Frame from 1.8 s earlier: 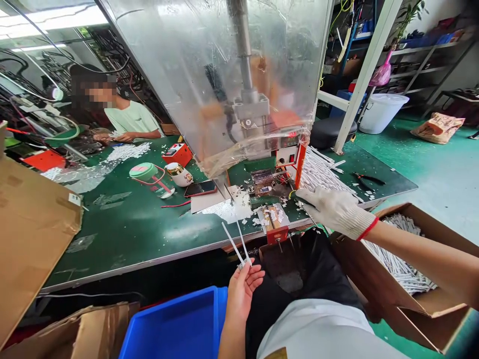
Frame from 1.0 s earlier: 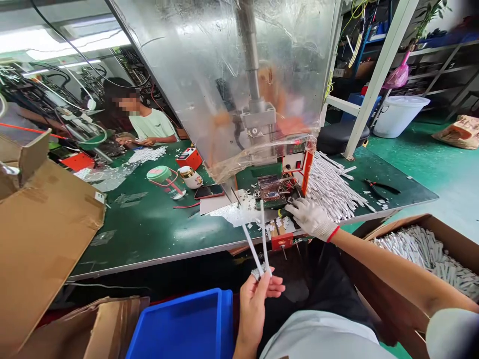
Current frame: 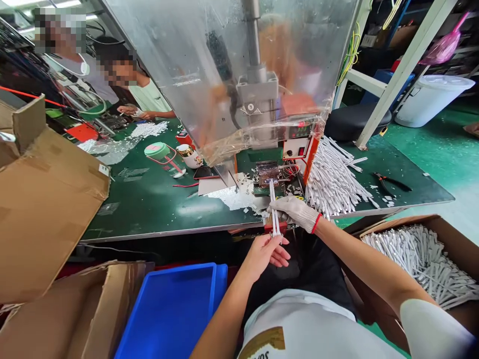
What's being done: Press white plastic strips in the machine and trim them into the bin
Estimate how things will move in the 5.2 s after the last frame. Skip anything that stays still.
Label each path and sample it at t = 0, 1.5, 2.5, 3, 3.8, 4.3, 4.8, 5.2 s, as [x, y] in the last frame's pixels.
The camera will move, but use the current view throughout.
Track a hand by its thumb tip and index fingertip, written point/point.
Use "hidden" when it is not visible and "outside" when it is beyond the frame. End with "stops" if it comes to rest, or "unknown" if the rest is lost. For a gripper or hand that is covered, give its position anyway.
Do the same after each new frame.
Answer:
pair of white plastic strips: [274, 210] [273, 211] [277, 213] [275, 229] [201, 201] [210, 205] stops
left hand: [284, 234]/[288, 244] [279, 222]/[289, 239] [279, 222]/[286, 235] [279, 250]/[281, 265] [204, 215]/[205, 219] [217, 243]/[215, 243] [280, 263]/[276, 271] [306, 242]/[309, 242]
right hand: [269, 204]/[271, 212] [268, 189]/[267, 195] unknown

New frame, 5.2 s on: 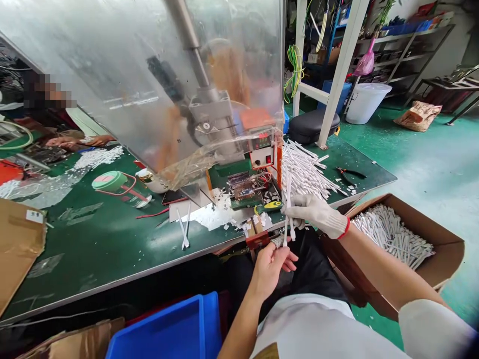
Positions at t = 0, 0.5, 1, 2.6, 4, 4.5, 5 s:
pair of white plastic strips: [288, 212] [272, 217] [266, 222] [251, 221] [287, 279] [218, 249] [180, 232]
left hand: [287, 245]/[291, 245] [278, 250]/[279, 256] [278, 251]/[282, 256] [261, 232]/[274, 245] [265, 309]/[263, 325] unknown
right hand: [284, 212]/[287, 214] [269, 229]/[269, 230] [264, 230]/[269, 236] [244, 198]/[244, 204] [283, 176]/[284, 187] [317, 170]/[318, 173] [321, 171]/[325, 172]

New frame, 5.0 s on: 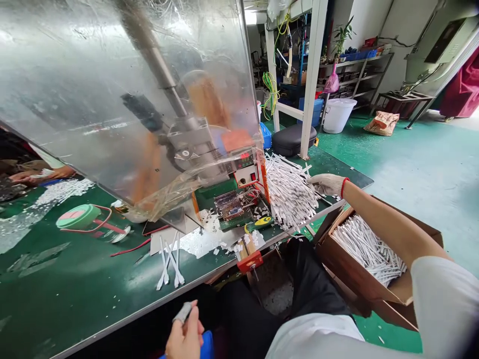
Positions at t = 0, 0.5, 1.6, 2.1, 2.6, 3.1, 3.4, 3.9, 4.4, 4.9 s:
pair of white plastic strips: hidden [284, 231] [268, 240] [258, 245] [255, 246] [254, 243] [242, 245] [241, 241] stops
left hand: [197, 307]/[196, 305] [285, 261]/[290, 263] [280, 273]/[282, 285] [271, 274]/[278, 279] [269, 275]/[276, 279] [269, 275]/[276, 280] [260, 269]/[267, 273] [257, 258]/[269, 268] stops
right hand: [305, 182]/[309, 182] [280, 226]/[283, 229] [266, 261]/[269, 260] [267, 264]/[268, 268] [267, 268]/[269, 272] [257, 241]/[265, 253] [241, 231]/[252, 245] [239, 234]/[243, 239] [239, 231]/[246, 236] [239, 230]/[244, 235]

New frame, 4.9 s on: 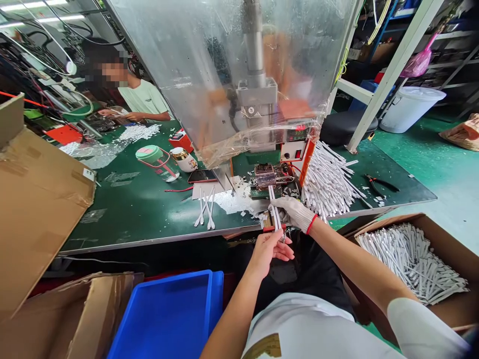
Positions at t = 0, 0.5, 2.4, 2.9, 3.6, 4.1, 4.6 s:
pair of white plastic strips: [275, 209] [274, 210] [218, 209] stops
pair of white plastic strips: hidden hidden hidden hidden [299, 207] [288, 212] [276, 207]
left hand: [284, 228]/[291, 243] [285, 228]/[293, 239] [221, 221]/[214, 231] [232, 251]/[229, 249] [301, 242]/[303, 247] [299, 243]/[301, 249] [288, 232]/[292, 239]
right hand: [269, 201]/[272, 207] [270, 199]/[271, 206] [345, 182]/[352, 185] [351, 175]/[361, 177] [294, 215]/[296, 218] [285, 219]/[287, 225] [273, 208]/[277, 217]

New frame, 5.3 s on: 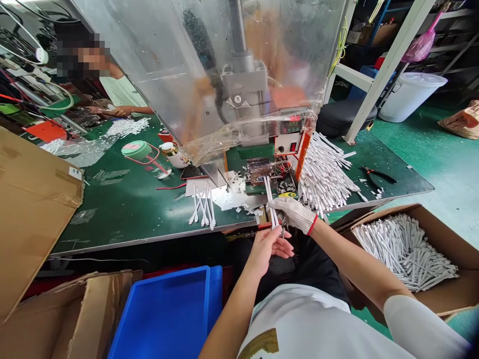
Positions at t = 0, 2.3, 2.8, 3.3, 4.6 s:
pair of white plastic strips: [270, 202] [276, 228] [196, 204] stops
right hand: [267, 203]/[272, 209] [287, 182]/[286, 191] [331, 178]/[331, 176] unknown

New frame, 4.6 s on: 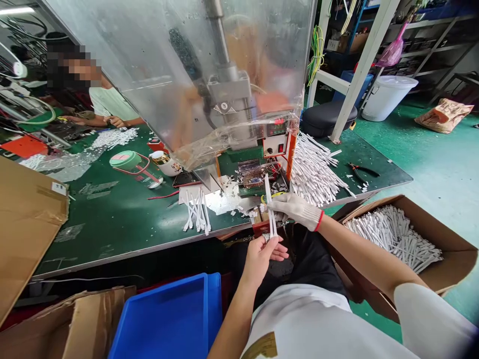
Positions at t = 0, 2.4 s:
pair of white plastic strips: [270, 206] [260, 210]
left hand: [278, 235]/[282, 240] [269, 220]/[281, 232]

